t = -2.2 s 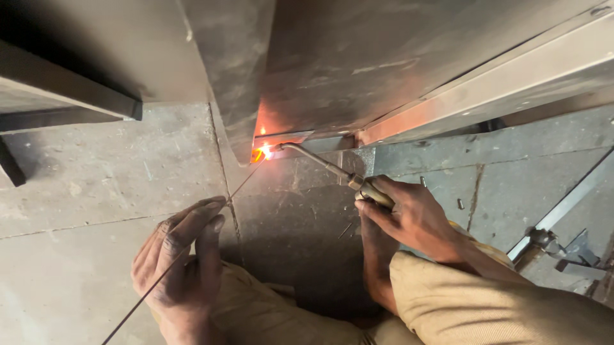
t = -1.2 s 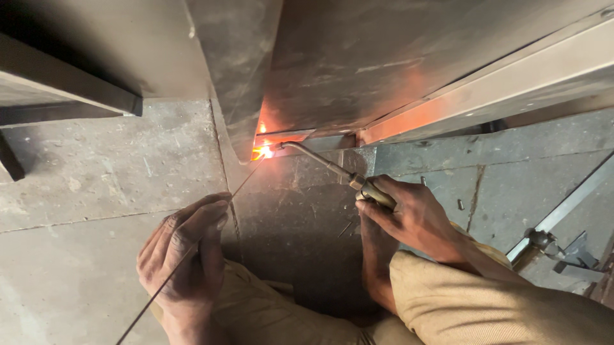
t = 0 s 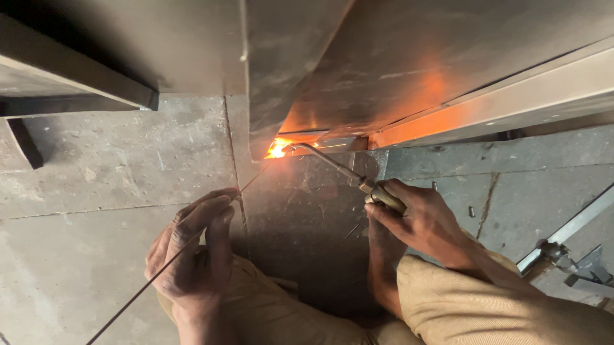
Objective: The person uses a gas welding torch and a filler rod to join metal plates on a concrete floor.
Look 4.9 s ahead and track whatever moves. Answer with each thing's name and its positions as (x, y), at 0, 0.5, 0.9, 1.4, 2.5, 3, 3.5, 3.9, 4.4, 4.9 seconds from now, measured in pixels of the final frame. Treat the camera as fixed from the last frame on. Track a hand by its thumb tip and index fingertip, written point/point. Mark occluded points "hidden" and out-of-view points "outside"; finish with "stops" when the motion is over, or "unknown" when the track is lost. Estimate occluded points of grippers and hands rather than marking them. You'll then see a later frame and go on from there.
thin metal filler rod: (178, 253) (180, 257) (192, 256) (208, 260) (217, 260) (221, 258) (222, 257) (224, 257) (220, 255) (214, 253)
left hand: (223, 202)/(219, 199) (211, 208)/(208, 207) (227, 209)/(227, 202) (236, 215)/(237, 204) (239, 215)/(245, 205) (239, 217)/(245, 205) (242, 218)/(247, 205) (238, 218)/(247, 205) (238, 215)/(245, 202) (235, 214)/(241, 201)

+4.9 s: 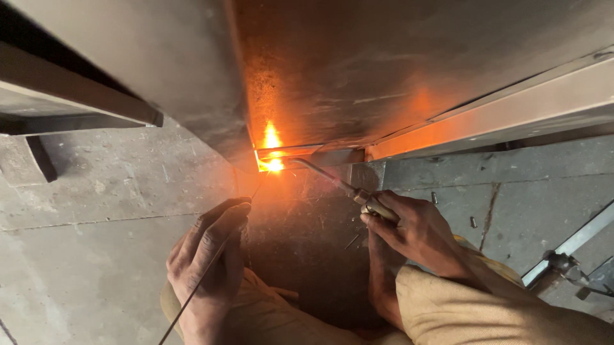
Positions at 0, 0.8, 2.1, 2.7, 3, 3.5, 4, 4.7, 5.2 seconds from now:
thin metal filler rod: (214, 259) (207, 267) (206, 266) (208, 268) (206, 268) (205, 267) (201, 268) (197, 269) (206, 262)
left hand: (235, 222)/(240, 209) (236, 220)/(237, 207) (233, 219)/(237, 206) (233, 220)/(237, 205) (231, 225)/(232, 205) (232, 216)/(236, 201) (230, 220)/(232, 203) stops

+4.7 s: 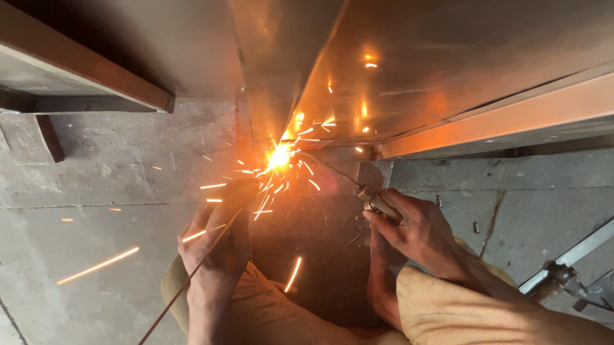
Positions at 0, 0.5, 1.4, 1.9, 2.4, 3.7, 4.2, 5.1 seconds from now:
thin metal filler rod: (206, 255) (216, 248) (205, 250) (196, 252) (193, 253) (192, 258) (194, 257) (203, 255)
left hand: (239, 207)/(239, 191) (241, 206)/(243, 191) (235, 203)/(235, 196) (229, 204)/(228, 197) (231, 203)/(228, 195) (233, 204)/(232, 195) (231, 205)/(233, 196) (237, 203)/(239, 195)
right hand: (368, 216)/(371, 199) (371, 214)/(376, 199) (374, 217)/(382, 208) (374, 218)/(378, 197) (373, 215)/(379, 199) (371, 217)/(378, 207) (372, 217)/(376, 200) (370, 215)/(373, 195)

